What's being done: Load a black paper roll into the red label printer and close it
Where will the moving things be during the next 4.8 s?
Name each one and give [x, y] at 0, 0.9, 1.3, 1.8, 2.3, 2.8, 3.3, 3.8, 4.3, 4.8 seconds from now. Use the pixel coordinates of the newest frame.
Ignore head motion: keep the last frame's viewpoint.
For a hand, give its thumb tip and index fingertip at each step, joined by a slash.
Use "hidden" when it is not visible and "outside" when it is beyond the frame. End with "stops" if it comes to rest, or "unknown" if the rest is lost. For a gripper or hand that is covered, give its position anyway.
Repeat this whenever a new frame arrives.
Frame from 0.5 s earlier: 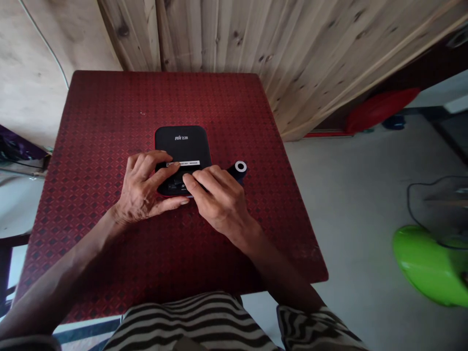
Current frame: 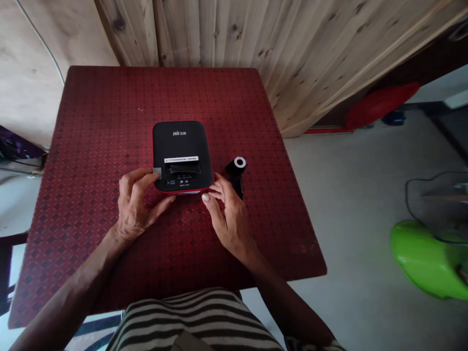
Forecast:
black paper roll with white core: hidden hidden [181, 160] [177, 155] [178, 155] [213, 131] [224, 135] stops
black paper roll with white core: [237, 167] [237, 167] [237, 167] [237, 167] [237, 167] [237, 167] [237, 167] [235, 163] [182, 158] [169, 155]
left hand: [173, 196]/[159, 171] [167, 195]/[160, 175] [169, 193]/[160, 171] [176, 199]/[147, 159] [176, 197]/[151, 159] [175, 197]/[154, 160] stops
right hand: [204, 197]/[209, 175] [201, 200]/[204, 182] [204, 200]/[207, 181] [180, 152]/[177, 156] [182, 153]/[176, 153] [214, 143]/[212, 126] [223, 141]/[222, 132] [234, 174]/[230, 160] [203, 163]/[187, 151] [187, 150]/[173, 149]

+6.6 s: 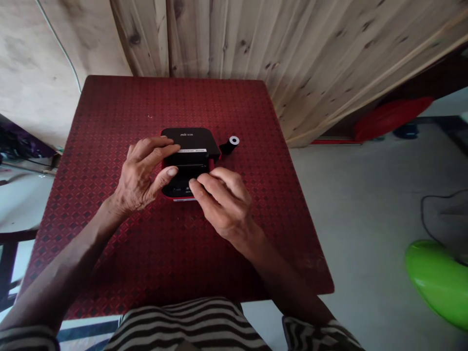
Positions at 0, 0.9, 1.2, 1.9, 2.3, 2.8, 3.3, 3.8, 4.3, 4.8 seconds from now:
black paper roll with white core: hidden hidden hidden hidden [187, 163] [187, 163] [185, 157] [185, 155] [237, 182] [239, 182]
left hand: [176, 172]/[180, 148] [189, 204]/[184, 166] [181, 206]/[165, 165] [172, 199]/[169, 179] [174, 198]/[167, 178] [174, 199]/[166, 177] [181, 200]/[161, 166] [180, 201]/[160, 166] [181, 202]/[159, 166] [179, 200]/[163, 170]
right hand: [200, 188]/[183, 187] [200, 189]/[191, 187] [213, 211]/[214, 219] [211, 210]/[209, 208] [211, 211]/[208, 210] [206, 170]/[196, 169] [187, 154]/[180, 158] [189, 157]/[182, 154] [234, 188]/[234, 176] [256, 171]/[254, 156]

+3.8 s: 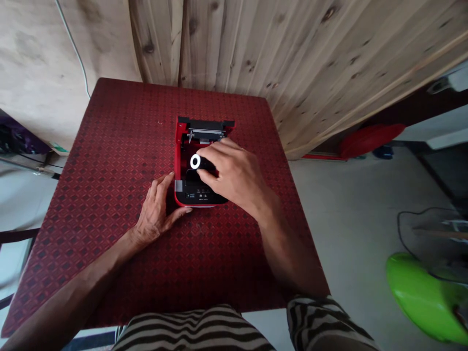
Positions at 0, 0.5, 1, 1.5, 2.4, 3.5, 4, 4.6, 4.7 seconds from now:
black paper roll with white core: [239, 154] [239, 154] [239, 154] [249, 153] [199, 171] stops
black paper roll with white core: [201, 164] [243, 191] stops
left hand: [189, 208]/[173, 172] [189, 209]/[173, 172] [187, 207]/[179, 177] [188, 206]/[180, 179] [187, 209]/[179, 181] [197, 134]/[191, 109] [197, 210]/[199, 175] [199, 213]/[196, 176] [194, 212]/[189, 179]
right hand: [203, 166]/[196, 162] [241, 197]/[240, 185] [263, 182]/[260, 167] [248, 160]/[248, 150] [201, 166]/[195, 169] [212, 188]/[200, 191] [210, 191]/[198, 195] [210, 194]/[205, 189] [211, 209]/[212, 200]

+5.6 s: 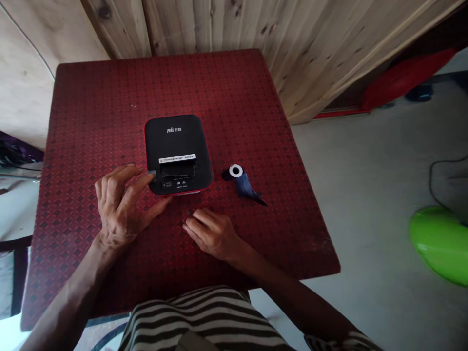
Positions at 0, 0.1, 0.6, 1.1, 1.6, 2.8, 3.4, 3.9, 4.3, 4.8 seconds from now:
black paper roll with white core: [175, 159] [175, 159] [175, 159] [174, 153] [182, 149] [224, 133] stops
black paper roll with white core: [233, 173] [233, 173] [233, 173] [233, 173] [233, 173] [229, 171] [172, 151] [171, 157] stops
left hand: [166, 195]/[154, 176] [166, 194]/[153, 176] [168, 196]/[152, 174] [170, 197]/[144, 168] [170, 197]/[147, 168] [171, 196]/[149, 167] [170, 197]/[148, 168] [170, 198]/[148, 169] [168, 199]/[149, 168] [165, 195]/[144, 165]
right hand: [185, 223]/[192, 231] [185, 223]/[192, 231] [195, 164]/[187, 163] [178, 150]/[175, 154] [185, 152]/[177, 140] [228, 179]/[220, 166] [189, 151]/[172, 148] [182, 150]/[177, 153] [183, 152]/[177, 153] [181, 146]/[174, 150]

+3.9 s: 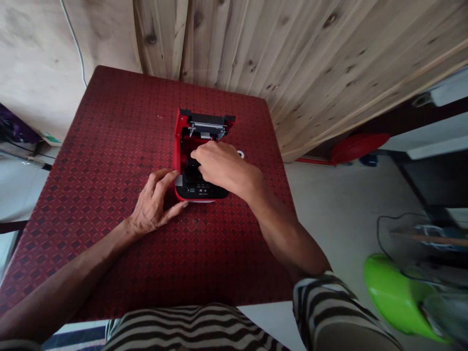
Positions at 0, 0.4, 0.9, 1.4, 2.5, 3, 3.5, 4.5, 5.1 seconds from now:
left hand: [186, 203]/[178, 171] [184, 203]/[179, 171] [181, 198]/[177, 168] [183, 199]/[177, 169] [208, 178]/[207, 165] [209, 175]/[222, 167] [202, 202]/[218, 195] [180, 198]/[184, 176] [180, 197]/[182, 178]
right hand: [204, 162]/[196, 164] [203, 164]/[195, 163] [203, 159]/[193, 161] [202, 158]/[193, 159] [224, 131]/[207, 111] [224, 130]/[214, 111] [225, 153]/[211, 156] [219, 175]/[199, 173] [203, 224]/[199, 219]

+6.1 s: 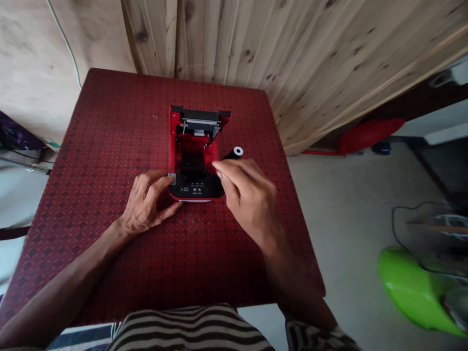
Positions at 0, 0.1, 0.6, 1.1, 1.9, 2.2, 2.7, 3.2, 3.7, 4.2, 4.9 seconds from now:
black paper roll with white core: [235, 153] [235, 153] [235, 153] [235, 153] [235, 153] [235, 153] [273, 144] [195, 163] [194, 162] [193, 162] [194, 167]
black paper roll with white core: [192, 162] [192, 162] [193, 162] [226, 147] [257, 162] stops
left hand: [179, 200]/[173, 177] [178, 201]/[173, 178] [178, 202]/[173, 177] [178, 202]/[172, 175] [178, 200]/[171, 172] [178, 201]/[171, 172] [178, 201]/[172, 173] [179, 203]/[173, 176] [179, 203]/[173, 175] [178, 202]/[173, 174] [172, 137]/[170, 99]
right hand: [222, 176]/[207, 171] [204, 161]/[190, 162] [191, 164]/[186, 162] [220, 159]/[221, 140] [258, 170]/[256, 152] [242, 164]/[248, 140] [260, 153]/[263, 139] [197, 170]/[189, 162] [198, 162]/[189, 164] [195, 160]/[189, 167] [198, 179]/[191, 180]

